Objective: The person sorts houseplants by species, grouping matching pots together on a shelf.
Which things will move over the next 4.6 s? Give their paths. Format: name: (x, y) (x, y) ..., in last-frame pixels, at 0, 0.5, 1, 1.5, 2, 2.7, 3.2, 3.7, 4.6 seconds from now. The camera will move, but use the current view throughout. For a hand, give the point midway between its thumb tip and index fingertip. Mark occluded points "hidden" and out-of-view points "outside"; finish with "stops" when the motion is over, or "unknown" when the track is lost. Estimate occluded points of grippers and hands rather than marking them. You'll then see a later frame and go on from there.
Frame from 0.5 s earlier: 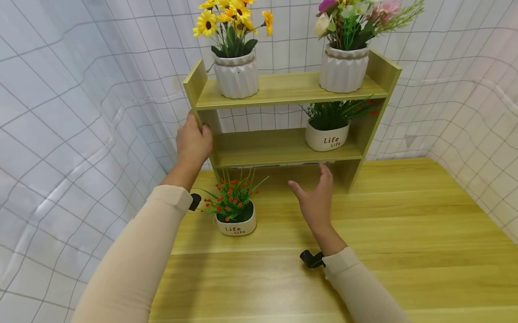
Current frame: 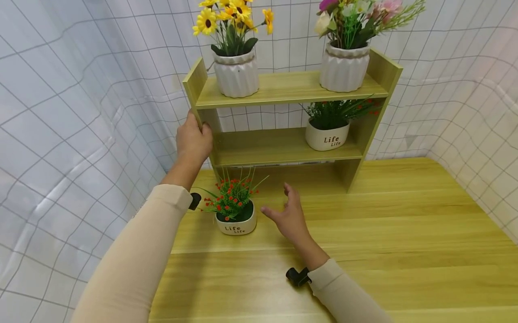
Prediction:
white oval "Life" pot with orange-red flowers: (236, 213) (236, 213) (235, 212) (235, 212) (235, 213) (246, 208) (258, 195) (269, 167) (257, 146)
right hand: (265, 194) (248, 206) (239, 214) (236, 212) (236, 212) (247, 206) (260, 195) (272, 167) (258, 145)

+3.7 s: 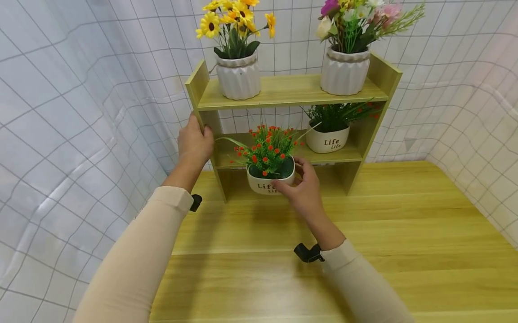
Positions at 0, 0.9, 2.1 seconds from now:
white oval "Life" pot with orange-red flowers: (270, 169) (258, 148) (249, 137)
right hand: (273, 169) (259, 146) (251, 133)

